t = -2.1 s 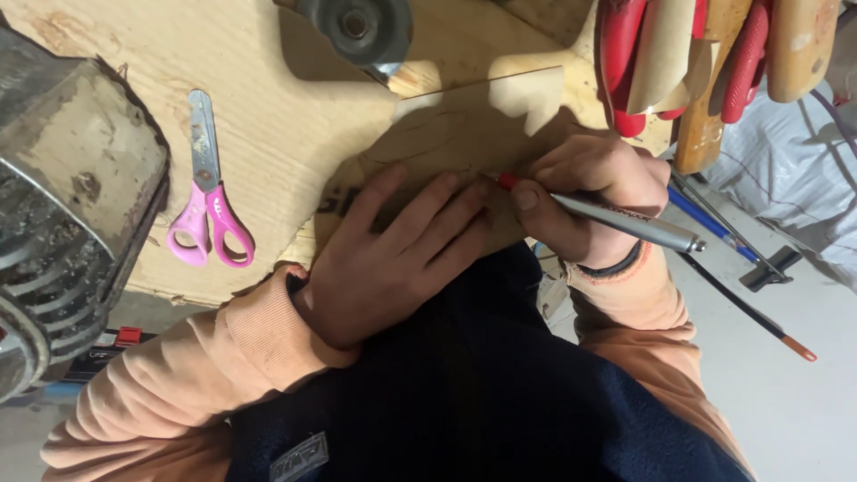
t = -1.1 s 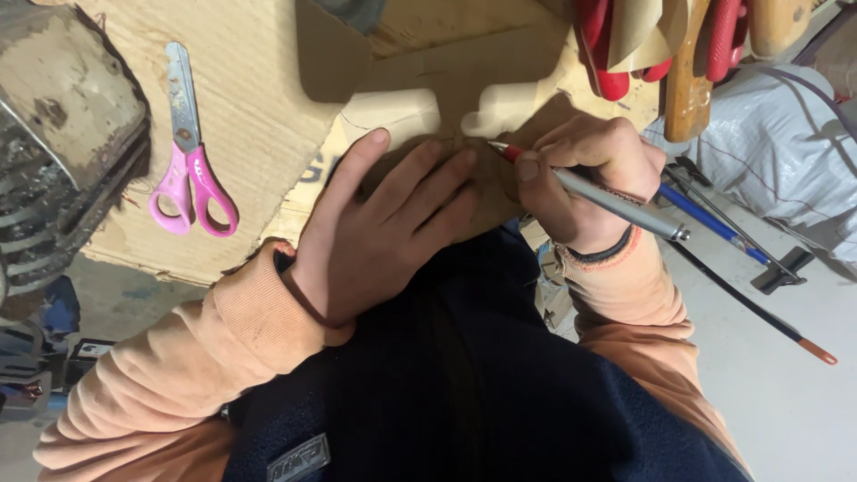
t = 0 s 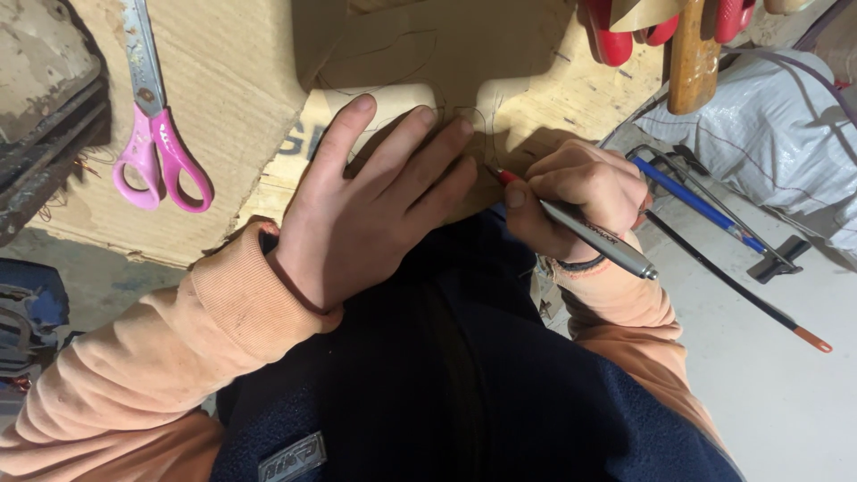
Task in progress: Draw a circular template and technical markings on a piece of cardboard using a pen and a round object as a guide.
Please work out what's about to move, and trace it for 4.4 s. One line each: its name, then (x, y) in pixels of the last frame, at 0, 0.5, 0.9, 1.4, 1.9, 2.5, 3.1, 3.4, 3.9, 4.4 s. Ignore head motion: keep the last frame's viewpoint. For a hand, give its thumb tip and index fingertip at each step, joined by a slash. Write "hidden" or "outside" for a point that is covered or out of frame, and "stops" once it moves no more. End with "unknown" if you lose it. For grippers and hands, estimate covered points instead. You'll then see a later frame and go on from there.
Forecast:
silver pen with red grip: (570, 221) (573, 223) (573, 222) (574, 220) (602, 214) (578, 240) (563, 166) (532, 168) (437, 184) (519, 210)
tan paper template sheet: (428, 107) (428, 107) (428, 107) (428, 107) (423, 125) (412, 154) (414, 182) (416, 183) (412, 187) (429, 174)
left hand: (435, 214)/(464, 160) (436, 212)/(463, 162) (435, 213)/(464, 163) (435, 215)/(464, 165) (423, 236)/(449, 190) (399, 248)/(391, 242) (373, 231)/(367, 209) (355, 234)/(378, 205) (396, 248)/(420, 225) (411, 225)/(450, 178)
right hand: (502, 176)/(545, 182) (503, 179)/(548, 184) (502, 182)/(545, 185) (502, 183)/(546, 184) (565, 207)/(595, 180) (531, 217)/(546, 225) (498, 153)/(518, 140) (479, 144)/(495, 140) (437, 171)/(387, 169) (492, 211)/(493, 195)

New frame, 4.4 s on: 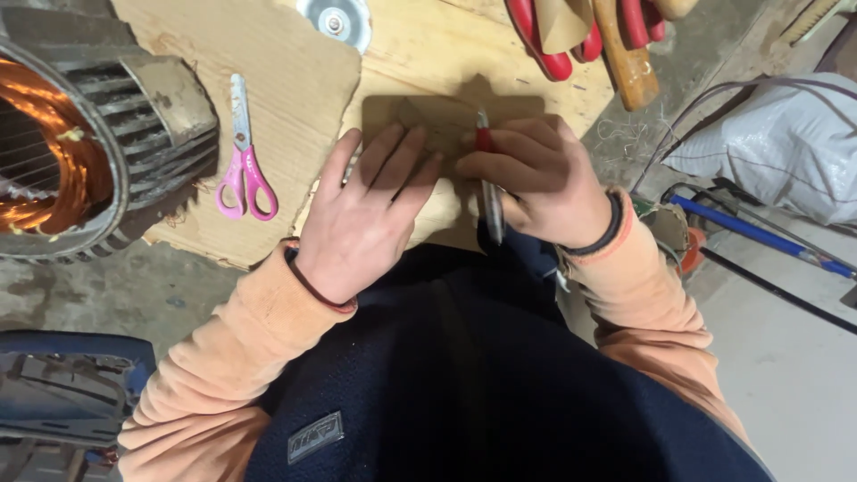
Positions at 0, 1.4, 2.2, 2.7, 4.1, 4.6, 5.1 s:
silver pen with red grip: (489, 175) (501, 187) (481, 179) (468, 221) (462, 217) (454, 209) (530, 214)
tan paper template sheet: (422, 163) (400, 152) (408, 145) (401, 155) (423, 144) (411, 111) (450, 146)
left hand: (411, 199)/(433, 155) (414, 205)/(419, 159) (395, 209)/(419, 179) (398, 187)/(402, 166) (428, 202)/(434, 144) (407, 179)/(429, 130) (444, 195)/(460, 161)
right hand: (471, 183)/(465, 163) (472, 190)/(495, 174) (458, 188)/(469, 169) (446, 225)/(457, 216) (446, 209)/(444, 211) (447, 212)/(441, 214) (504, 184)/(530, 200)

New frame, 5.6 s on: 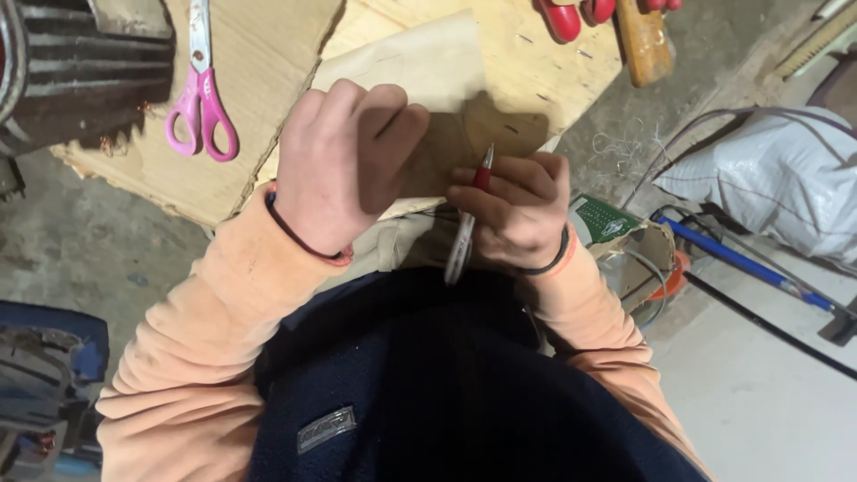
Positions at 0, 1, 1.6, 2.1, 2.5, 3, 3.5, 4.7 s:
silver pen with red grip: (470, 214) (480, 174) (485, 179) (484, 180) (485, 182) (582, 142) (557, 159) (541, 181)
left hand: (405, 143)/(415, 117) (422, 178)/(446, 163) (437, 210)/(455, 150) (436, 211)/(451, 157) (434, 212)/(452, 158) (428, 210)/(453, 157) (427, 208)/(447, 159) (431, 193)/(446, 155)
right hand: (469, 198)/(457, 193) (466, 169)/(466, 160) (459, 172)/(471, 166) (458, 170)/(475, 162) (460, 174)/(476, 165) (527, 137)/(533, 128) (499, 146)/(515, 143) (477, 172)/(496, 172)

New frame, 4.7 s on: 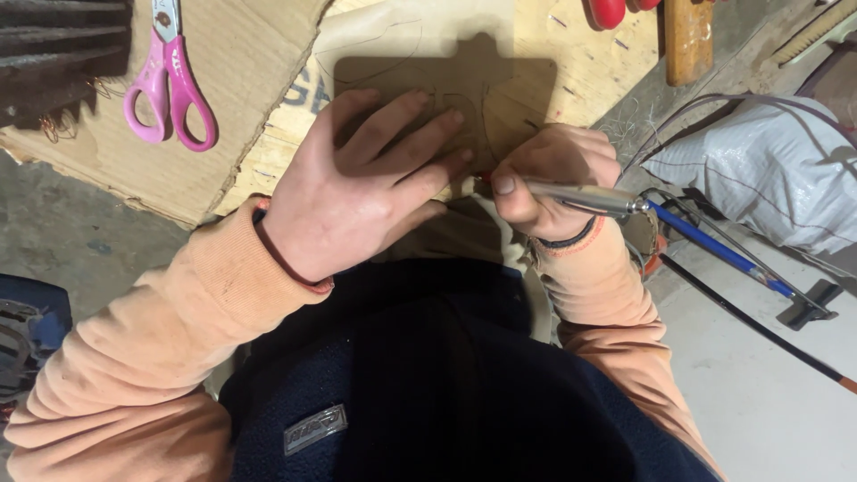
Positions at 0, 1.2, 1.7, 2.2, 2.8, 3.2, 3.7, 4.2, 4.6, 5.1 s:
silver pen with red grip: (560, 191) (551, 205) (555, 203) (539, 220) (539, 213) (539, 211) (541, 214) (543, 212) (619, 177) (560, 165)
left hand: (435, 195)/(457, 155) (436, 195)/(448, 161) (431, 201)/(454, 160) (434, 192)/(445, 169) (439, 203)/(446, 168) (438, 199)/(453, 159) (434, 198)/(449, 162) (432, 193)/(453, 160) (455, 183)/(461, 146) (451, 178)/(461, 133)
right hand: (490, 176)/(509, 174) (483, 187)/(502, 183) (487, 187)/(507, 182) (476, 200)/(501, 182) (474, 189)/(502, 174) (472, 190)/(500, 176) (478, 192)/(502, 180) (480, 194)/(499, 184) (563, 170)/(576, 160) (479, 154)/(500, 148)

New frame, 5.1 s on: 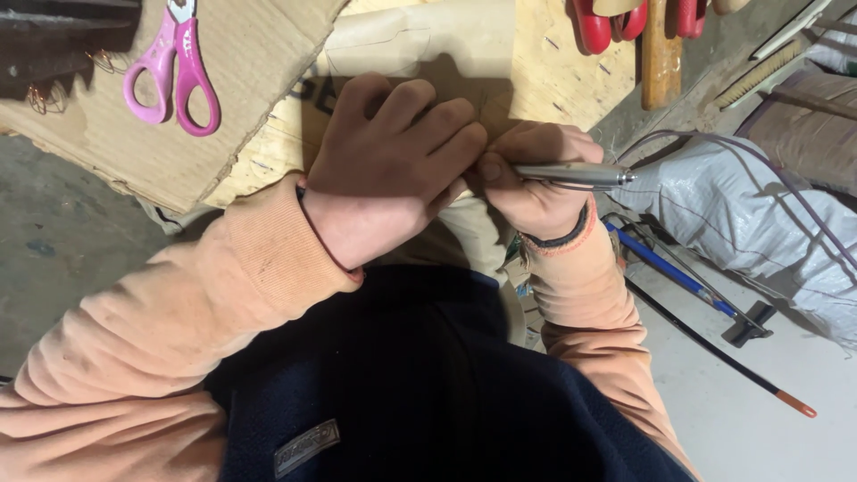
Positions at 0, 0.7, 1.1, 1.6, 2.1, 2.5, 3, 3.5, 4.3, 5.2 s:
silver pen with red grip: (552, 173) (548, 168) (578, 151) (573, 132) (543, 140) (548, 135) (545, 143) (542, 134) (539, 130) (511, 156)
tan paper template sheet: (419, 96) (421, 92) (421, 92) (421, 92) (421, 92) (421, 92) (421, 92) (421, 92) (421, 92) (425, 78)
left hand: (454, 180)/(471, 137) (451, 184)/(473, 124) (456, 176)/(458, 155) (454, 161)/(458, 154) (448, 165)/(469, 138) (452, 168)/(465, 139) (450, 171)/(467, 142) (453, 173)/(469, 145) (451, 168)/(474, 136) (439, 167)/(451, 146)
right hand: (479, 160)/(498, 156) (482, 144)/(498, 145) (520, 134)/(532, 131) (519, 121)/(531, 124) (485, 126)/(499, 124) (483, 119)/(502, 103) (487, 128)/(500, 123) (484, 116)/(503, 101) (481, 109)/(499, 91) (455, 164)/(480, 131)

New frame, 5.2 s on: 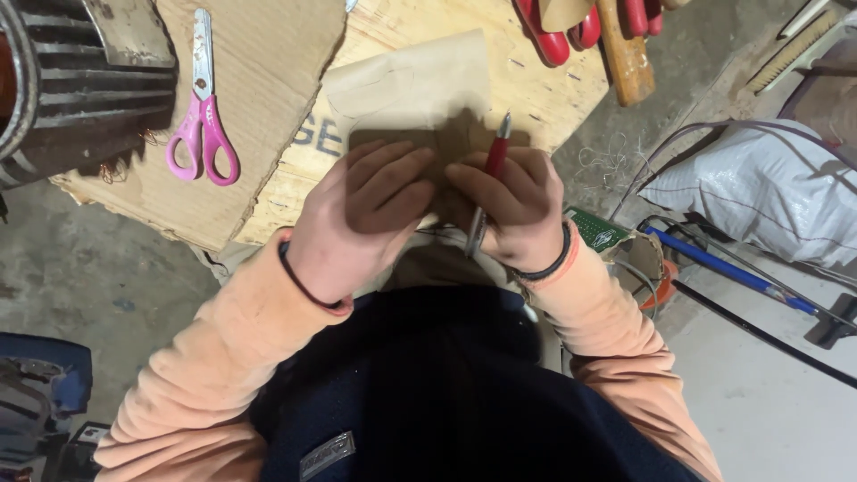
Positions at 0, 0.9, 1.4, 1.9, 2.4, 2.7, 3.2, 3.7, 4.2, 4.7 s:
silver pen with red grip: (489, 185) (512, 104) (494, 136) (514, 122) (529, 103) (561, 105) (492, 158) (498, 156) (495, 163) (495, 169)
tan paper template sheet: (412, 123) (408, 145) (419, 156) (421, 156) (420, 156) (419, 155) (409, 162) stops
left hand: (421, 205)/(424, 187) (437, 206)/(438, 166) (419, 175)/(417, 125) (425, 167)/(430, 116) (408, 146)/(420, 121) (408, 143)/(443, 103) (415, 134)/(421, 108) (423, 147)/(415, 135) (401, 170)/(424, 125) (418, 195)/(430, 147)
right hand: (440, 199)/(454, 168) (470, 104)/(485, 82) (462, 150)/(458, 127) (477, 126)/(482, 106) (485, 108)/(497, 78) (531, 103)/(531, 82) (458, 173)/(457, 142) (454, 169)/(465, 139) (458, 167)/(466, 135) (455, 173)/(463, 151)

